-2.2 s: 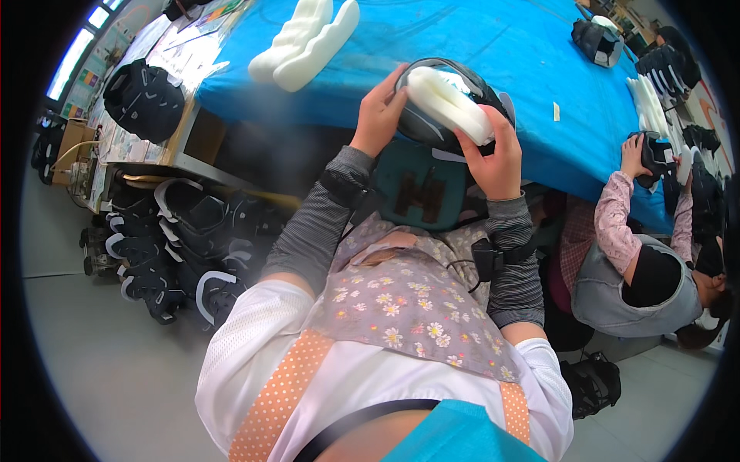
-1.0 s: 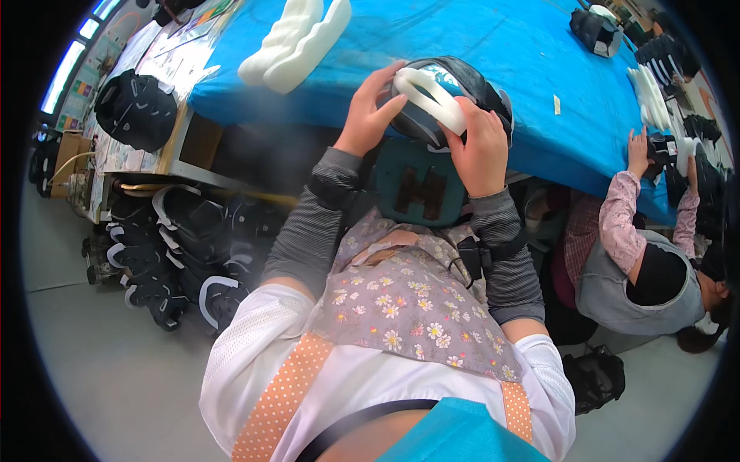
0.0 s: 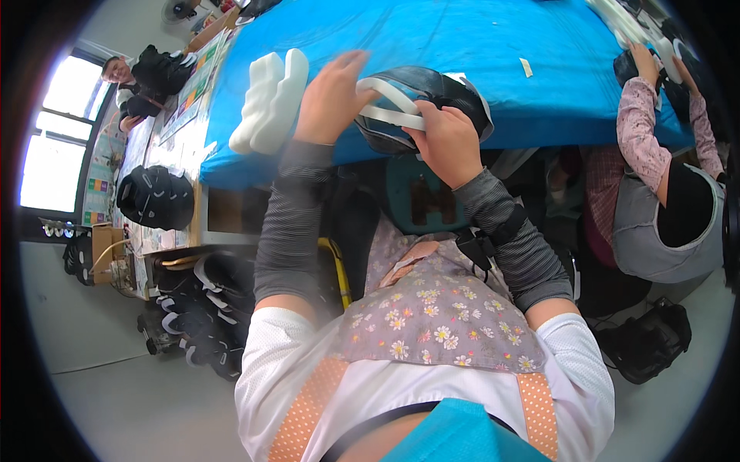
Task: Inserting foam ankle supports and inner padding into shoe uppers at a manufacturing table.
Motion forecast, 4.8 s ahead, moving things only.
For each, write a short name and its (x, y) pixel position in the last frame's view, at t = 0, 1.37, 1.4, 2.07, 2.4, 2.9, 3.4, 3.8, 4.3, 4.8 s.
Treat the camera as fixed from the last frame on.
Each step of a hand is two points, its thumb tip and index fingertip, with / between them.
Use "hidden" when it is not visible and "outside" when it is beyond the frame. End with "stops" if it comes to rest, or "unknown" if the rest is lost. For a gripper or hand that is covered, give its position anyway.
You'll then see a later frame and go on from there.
black shoe upper with white trim: (423, 104) (434, 111) (434, 112) (419, 112) (422, 112) (421, 114) (426, 112) (423, 115) (423, 112) (426, 124)
white foam ankle pad: (390, 105) (403, 105) (404, 104) (380, 89) (384, 88) (382, 79) (385, 79) (383, 84) (384, 76) (374, 82)
left hand: (373, 78)/(366, 60) (399, 88)/(407, 72) (398, 86)/(404, 70) (353, 84)/(341, 87) (353, 75)/(343, 58) (372, 113)/(377, 84) (390, 122)/(405, 85) (388, 123)/(395, 103) (404, 120)/(398, 105) (381, 126)/(383, 98)
right hand: (407, 124)/(417, 101) (411, 121)/(427, 113) (410, 121)/(426, 113) (403, 112)/(403, 102) (414, 103)/(405, 95) (407, 98)/(409, 98) (414, 102)/(413, 102) (415, 114)/(413, 112) (435, 79)/(424, 76) (484, 121)/(492, 113)

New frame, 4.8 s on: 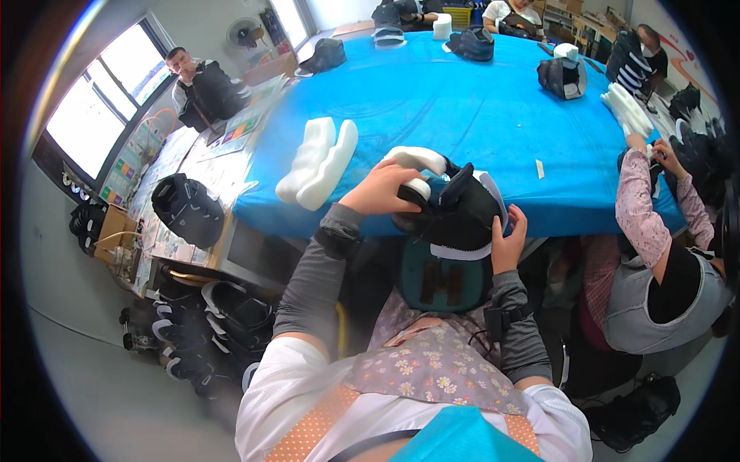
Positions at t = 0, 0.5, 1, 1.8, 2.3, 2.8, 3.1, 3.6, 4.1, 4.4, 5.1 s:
black shoe upper with white trim: (453, 210) (424, 190) (401, 196) (467, 200) (469, 257) (483, 221) (483, 238) (492, 222) (497, 250) (495, 230) (506, 250)
white foam ankle pad: (416, 165) (367, 163) (388, 183) (434, 229) (441, 240) (447, 250) (466, 300) (473, 235) (452, 216) (455, 207) hidden
left hand: (416, 206)/(422, 182) (424, 228)/(416, 190) (409, 229)/(407, 205) (291, 203)/(314, 196) (406, 207)/(405, 220) (352, 188)/(364, 199) (377, 210)/(388, 213) (371, 226)/(378, 220) (357, 284)/(347, 202) (437, 270)/(455, 235) (471, 252)/(515, 235)
right hand: (501, 214)/(509, 207) (473, 192)/(466, 187) (434, 211)/(440, 219) (592, 260)/(591, 240) (555, 278)/(556, 266) (585, 249)/(584, 255) (613, 270)/(612, 242) (609, 237)/(597, 229) (592, 226)/(577, 209) (589, 236)/(573, 216) (490, 282)/(505, 240)

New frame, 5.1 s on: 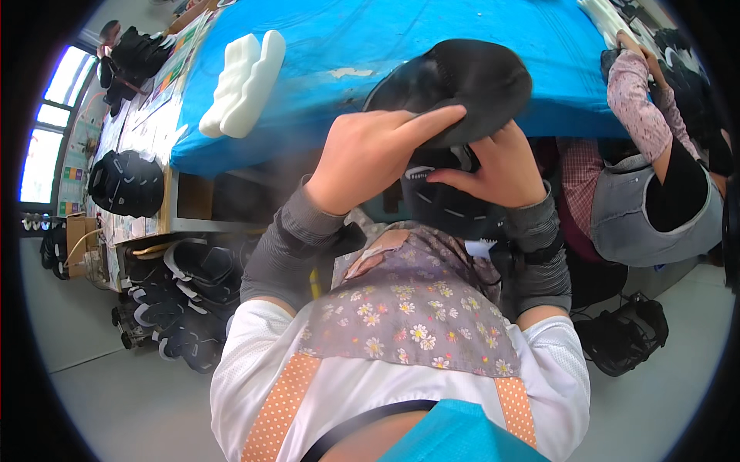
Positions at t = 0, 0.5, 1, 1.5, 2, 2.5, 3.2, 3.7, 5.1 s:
black shoe upper with white trim: (453, 129) (481, 170) (400, 139) (394, 154) (397, 151) (388, 157) (381, 153) stops
left hand: (404, 136)/(458, 105) (476, 277)/(510, 274) (364, 204)/(378, 167) (362, 170)/(359, 161) (372, 173)/(379, 155) (363, 169)/(370, 154) (365, 167)/(364, 147) (358, 161)/(368, 150) (372, 142)/(372, 132)
right hand: (440, 174)/(451, 119) (451, 212)/(461, 175) (417, 139)/(407, 138) (400, 163)/(385, 140) (408, 166)/(394, 145) (399, 179)/(396, 154) (397, 164)/(396, 151) (397, 157)/(395, 150) (383, 135)/(385, 142)

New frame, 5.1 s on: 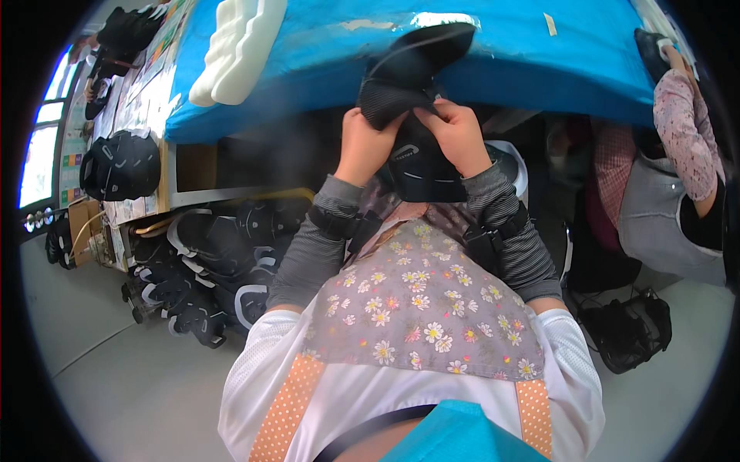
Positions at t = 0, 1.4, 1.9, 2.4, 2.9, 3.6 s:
right hand: (418, 107)/(418, 112) (415, 108)/(425, 130) (413, 107)/(427, 129) (412, 106)/(424, 124) (425, 103)/(423, 118) (429, 100)/(424, 118)

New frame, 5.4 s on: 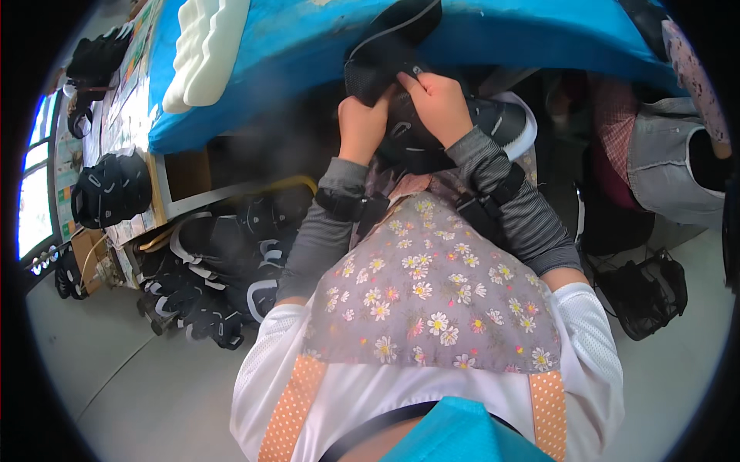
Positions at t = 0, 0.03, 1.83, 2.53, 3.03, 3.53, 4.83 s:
black shoe upper with white trim: (412, 98) (411, 98) (420, 97) (400, 105) (385, 109) (386, 102) (401, 102)
left hand: (391, 87)/(389, 79) (391, 88)/(390, 79) (358, 100)/(363, 107) (375, 135)/(371, 129) (347, 146)/(337, 151) (366, 115)/(358, 109) (397, 52)/(377, 65)
right hand: (402, 74)/(417, 89) (402, 74)/(417, 89) (469, 140)/(461, 148) (448, 127)/(431, 110) (447, 128)/(434, 115) (445, 129)/(425, 116) (445, 111)/(423, 106)

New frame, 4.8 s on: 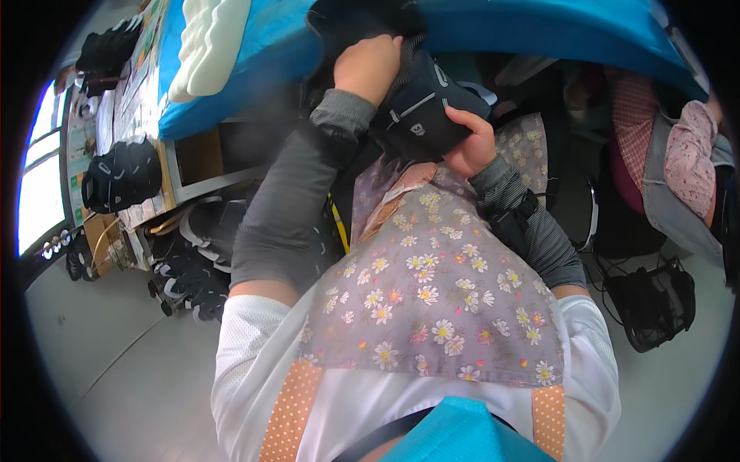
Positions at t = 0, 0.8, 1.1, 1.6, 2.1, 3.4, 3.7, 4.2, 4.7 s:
left hand: (402, 39)/(382, 53) (406, 41)/(397, 47) (405, 35)/(391, 50) (408, 41)/(395, 48) (402, 49)/(389, 51) (393, 46)/(385, 47) (393, 44)/(387, 57) (351, 49)/(354, 70) (359, 47)/(358, 55)
right hand: (453, 101)/(429, 95) (455, 100)/(436, 96) (457, 98)/(439, 94) (456, 103)/(441, 98) (454, 103)/(436, 98) (449, 93)/(432, 96) (452, 102)/(431, 95) (438, 111)/(427, 98) (450, 93)/(435, 86)

